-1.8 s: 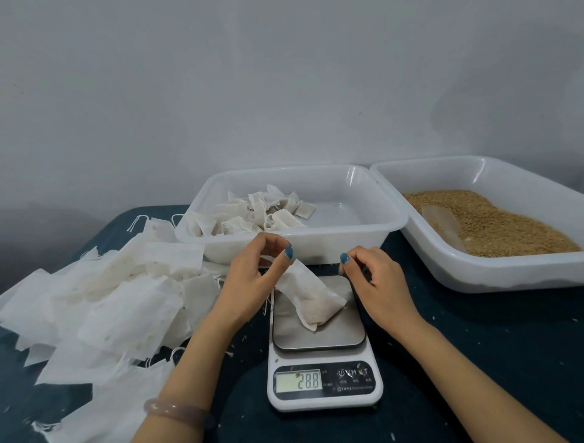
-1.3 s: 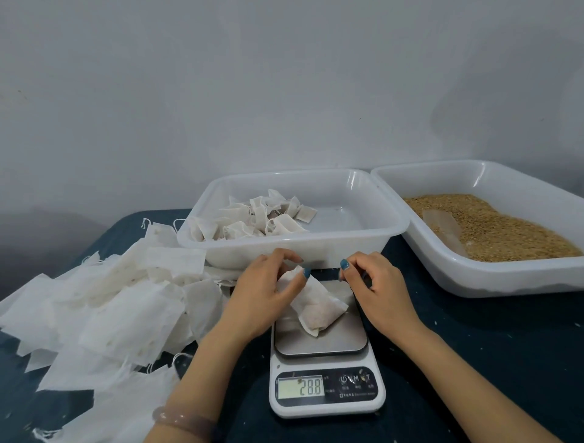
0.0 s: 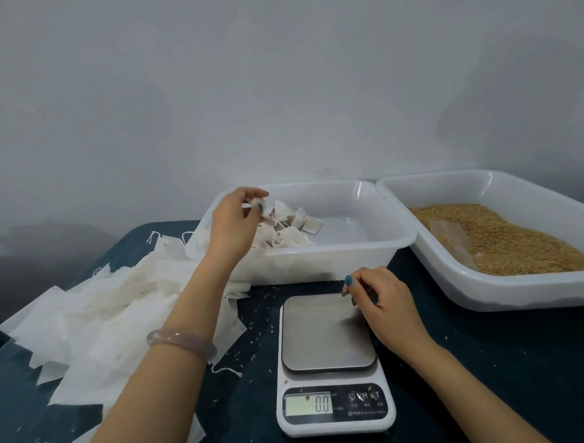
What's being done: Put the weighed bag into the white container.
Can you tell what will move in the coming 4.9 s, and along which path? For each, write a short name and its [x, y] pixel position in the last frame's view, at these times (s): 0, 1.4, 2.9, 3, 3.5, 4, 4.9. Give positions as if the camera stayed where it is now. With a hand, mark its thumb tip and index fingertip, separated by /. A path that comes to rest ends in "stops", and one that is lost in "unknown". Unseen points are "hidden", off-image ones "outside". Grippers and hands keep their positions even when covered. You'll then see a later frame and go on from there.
white drawstring filter bag: hidden [175, 268] [324, 289] [322, 293] [321, 294] [322, 296] [328, 289]
left hand: [253, 204]/[266, 196] [214, 314]/[222, 302] [329, 282]/[334, 277] [325, 281]/[332, 276] [304, 291]/[325, 269] [310, 293]/[329, 275] [322, 302]/[334, 269]
right hand: [350, 279]/[345, 295] [348, 282]/[342, 296] [343, 276]/[338, 281] [337, 281]/[334, 281] [332, 285]/[320, 286] [331, 289]/[325, 287] [326, 291]/[329, 294]

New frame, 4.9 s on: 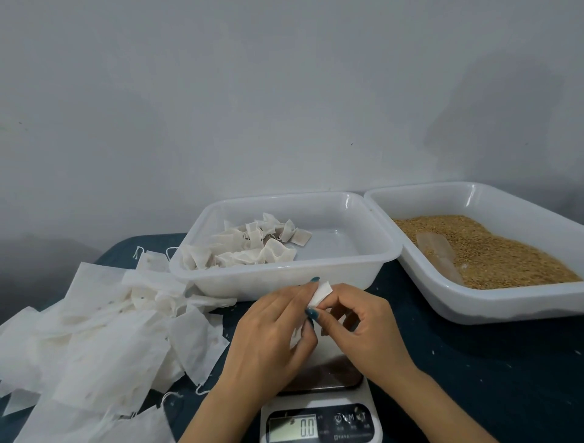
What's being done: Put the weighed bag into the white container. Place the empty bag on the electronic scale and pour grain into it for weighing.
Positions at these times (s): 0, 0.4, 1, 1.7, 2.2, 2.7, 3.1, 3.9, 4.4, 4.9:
white drawstring filter bag: [313, 306] [308, 307] [304, 317] [301, 319] [288, 307] [295, 339] [303, 332] [301, 326] [296, 321] [296, 319]
left hand: [307, 320]/[319, 285] [300, 320]/[309, 280] [303, 318]/[313, 273] [311, 333]/[298, 293] [300, 303]/[310, 293] [308, 334]/[313, 334] [300, 352]/[319, 306] [310, 349]/[307, 306] [312, 342]/[302, 313] [305, 338]/[302, 314]
right hand: [311, 308]/[314, 311] [309, 318]/[312, 317] [319, 319]/[333, 326] [316, 308]/[325, 303] [324, 324]/[315, 292] [292, 354]/[297, 322] [309, 339]/[315, 335] [298, 340]/[304, 333] [306, 332]/[320, 307] [424, 235]/[411, 230]

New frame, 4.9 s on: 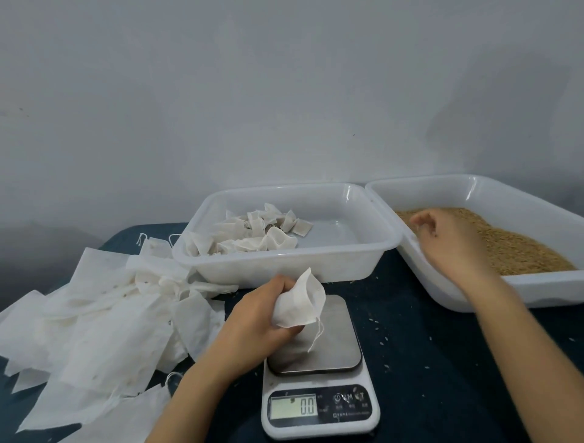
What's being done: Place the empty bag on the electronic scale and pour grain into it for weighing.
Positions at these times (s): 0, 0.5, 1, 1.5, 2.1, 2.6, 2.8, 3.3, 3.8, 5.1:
white drawstring filter bag: [297, 303] [301, 307] [302, 309] [296, 303] [272, 282] [268, 283] [274, 287] [280, 300] [282, 304] [267, 298]
clear plastic scoop: [434, 240] [434, 240] [456, 234] [444, 235] [393, 195] [341, 247] [337, 255] [330, 267] [327, 265] [356, 225]
left hand: [306, 322]/[303, 298] [305, 327]/[302, 306] [304, 329]/[303, 308] [300, 323]/[299, 302] [286, 296]/[281, 284] [281, 297]/[277, 283] [284, 304]/[279, 287] [299, 313]/[286, 291] [302, 316]/[288, 297] [277, 288]/[278, 299]
right hand: [425, 224]/[412, 220] [443, 252]/[451, 265] [458, 250]/[464, 231] [439, 233]/[449, 233] [429, 210]/[422, 210] [394, 237]/[379, 226] [389, 238]/[369, 228] [379, 236]/[348, 228] [379, 230]/[348, 221] [409, 237]/[398, 226]

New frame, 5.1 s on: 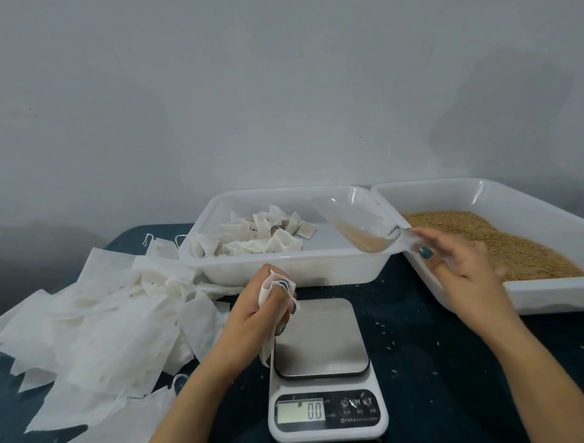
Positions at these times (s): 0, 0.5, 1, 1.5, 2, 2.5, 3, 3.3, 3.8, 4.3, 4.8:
white drawstring filter bag: [275, 301] [280, 288] [307, 290] [313, 319] [308, 319] [308, 319] [310, 320] [321, 311] [311, 237] hidden hidden
clear plastic scoop: [365, 228] [439, 238] [441, 244] [443, 250] stops
left hand: [285, 291]/[286, 302] [279, 270]/[290, 275] [295, 268]/[303, 275] [285, 285]/[298, 279] [274, 282]/[278, 270] [274, 286]/[276, 275] [293, 290]/[282, 314] [321, 285]/[317, 291] [301, 222]/[302, 240] [305, 231]/[286, 240] [191, 236]/[185, 231]
right hand: [419, 242]/[408, 230] [476, 253]/[475, 261] [393, 236]/[382, 225] [336, 283]/[330, 299] [347, 282]/[361, 308] [342, 283]/[360, 310] [340, 286]/[356, 311] [342, 284]/[358, 310] [350, 274]/[367, 304] [347, 279]/[359, 305] [344, 282]/[355, 308]

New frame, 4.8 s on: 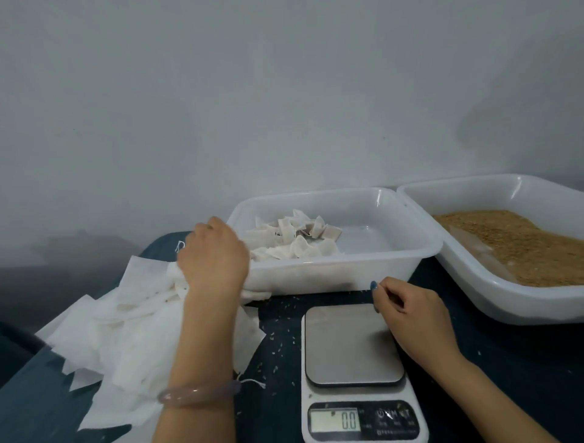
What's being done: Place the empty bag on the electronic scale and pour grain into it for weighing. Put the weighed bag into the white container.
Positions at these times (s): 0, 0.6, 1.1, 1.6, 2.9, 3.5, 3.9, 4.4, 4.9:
left hand: [221, 243]/[214, 238] [212, 281]/[231, 281] [219, 271]/[216, 276] [200, 265]/[198, 271] [220, 284]/[224, 292] [246, 282]/[251, 291] [252, 301]/[249, 276] [223, 271]/[219, 278] [175, 249]/[173, 248]

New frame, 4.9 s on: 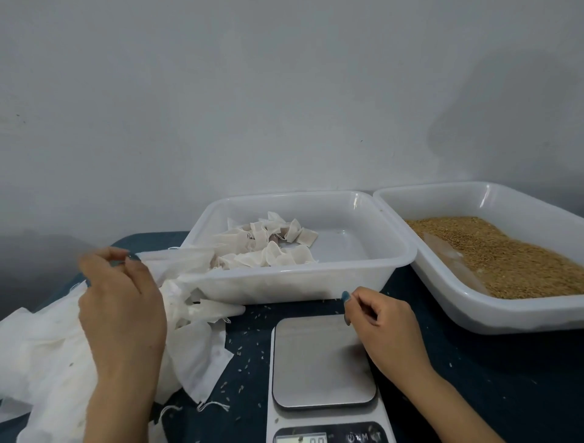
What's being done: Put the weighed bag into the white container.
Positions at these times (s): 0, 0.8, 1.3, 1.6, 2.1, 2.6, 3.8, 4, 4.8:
white drawstring filter bag: [175, 263] [321, 299] [333, 290] [316, 305] [312, 300] [303, 314] [308, 327] [306, 337] [304, 320]
left hand: [123, 258]/[122, 257] [280, 285]/[286, 283] [301, 296]/[304, 291] [285, 294]/[291, 300] [286, 282]/[281, 291] [294, 299]/[291, 293] [322, 346]/[327, 321] [331, 357]/[328, 331] [324, 334]/[316, 322]
right hand: [346, 298]/[355, 328] [330, 302]/[322, 293] [345, 292]/[335, 280] [331, 304]/[320, 290] [328, 294]/[339, 273] [304, 316]/[305, 305] [298, 352]/[323, 324] [308, 336]/[327, 331] [465, 259]/[468, 255]

